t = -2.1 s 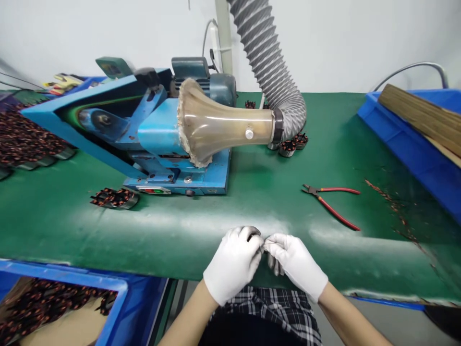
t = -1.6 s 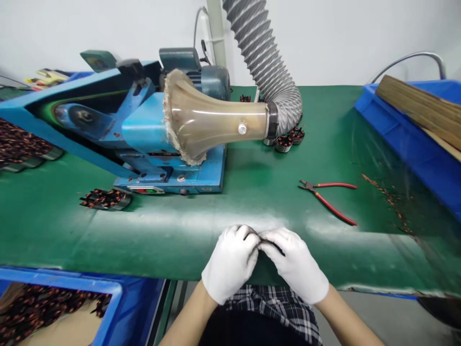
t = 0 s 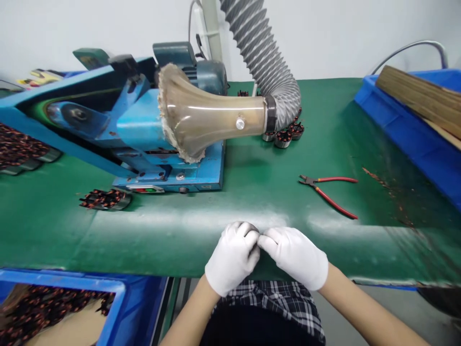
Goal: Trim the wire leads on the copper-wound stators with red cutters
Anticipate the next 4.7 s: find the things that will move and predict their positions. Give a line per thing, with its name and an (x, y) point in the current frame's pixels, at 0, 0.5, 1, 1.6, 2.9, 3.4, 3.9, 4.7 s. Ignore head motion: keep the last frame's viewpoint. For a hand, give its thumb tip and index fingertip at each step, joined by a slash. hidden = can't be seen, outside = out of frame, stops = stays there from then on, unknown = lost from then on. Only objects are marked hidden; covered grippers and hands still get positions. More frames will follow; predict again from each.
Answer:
copper-wound stator: (250, 242) (245, 242) (252, 249) (249, 246) (249, 248) (246, 245) (254, 243) (247, 260)
left hand: (254, 244)/(260, 242) (250, 256)/(247, 226) (250, 258)/(249, 224) (255, 269)/(253, 251) (252, 265)/(263, 259) (248, 257)/(251, 233) (260, 245)/(266, 239) (253, 281)/(253, 239)
right hand: (268, 239)/(262, 244) (272, 238)/(258, 233) (279, 240)/(265, 241) (271, 245)/(278, 264) (269, 240)/(270, 254) (279, 238)/(272, 244) (314, 191)/(326, 178) (277, 253)/(265, 256)

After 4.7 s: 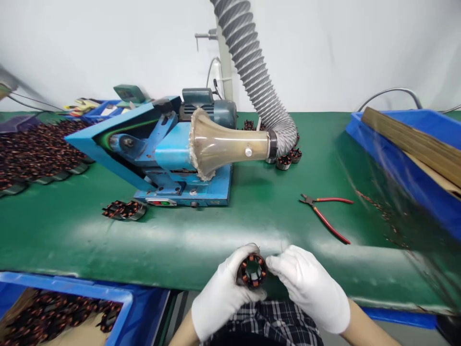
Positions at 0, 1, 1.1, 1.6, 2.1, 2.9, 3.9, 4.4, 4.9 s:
red-handled cutters: (323, 210) (323, 210) (323, 210) (322, 204) (319, 249) (289, 299) (347, 208) (332, 212) (319, 215)
copper-wound stator: (252, 270) (253, 263) (252, 263) (253, 264) (255, 262) (251, 259) (275, 168) stops
copper-wound stator: (134, 210) (134, 210) (134, 210) (134, 210) (134, 210) (134, 210) (134, 210) (134, 210) (197, 245)
left hand: (257, 294)/(257, 252) (252, 277)/(259, 254) (254, 279)/(260, 254) (261, 270)/(267, 257) (265, 261)/(267, 266) (263, 264)/(266, 269) (267, 221)/(264, 196) (184, 246)/(177, 225) (194, 258)/(195, 243)
right hand: (279, 265)/(269, 268) (270, 265)/(272, 272) (279, 263)/(277, 273) (313, 207)/(326, 191) (316, 257)/(311, 248) (276, 288)/(286, 299) (333, 203)/(338, 208) unknown

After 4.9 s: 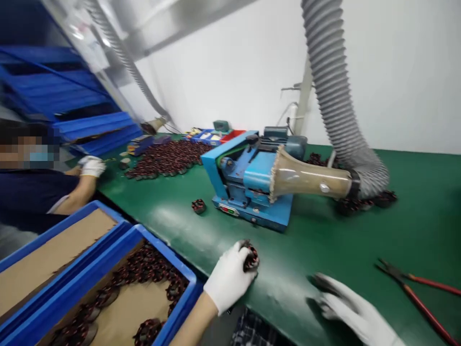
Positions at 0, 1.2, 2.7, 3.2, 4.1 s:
copper-wound stator: (249, 258) (305, 294) (314, 300) (302, 293) (322, 312)
left hand: (249, 269)/(252, 255) (302, 313)/(301, 257) (323, 304)/(331, 307) (307, 315)/(311, 278) (323, 325)/(341, 302)

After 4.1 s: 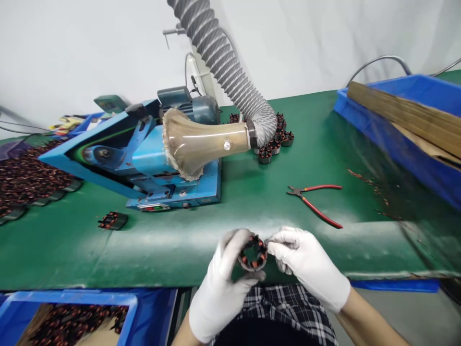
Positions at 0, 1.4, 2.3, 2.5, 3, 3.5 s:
red-handled cutters: (311, 199) (311, 199) (284, 261) (282, 262) (262, 264) (361, 184)
copper-wound stator: (252, 254) (242, 240) (251, 235) (251, 235) (219, 230) (244, 190)
left hand: (249, 267)/(254, 243) (250, 255)/(249, 228) (257, 235)/(258, 238) (257, 236)/(259, 238) (221, 230)/(223, 220) (238, 217)/(236, 199)
right hand: (267, 244)/(275, 260) (296, 210)/(294, 212) (279, 266)/(288, 275) (271, 264)/(279, 273) (260, 256)/(255, 256) (349, 174)/(348, 181)

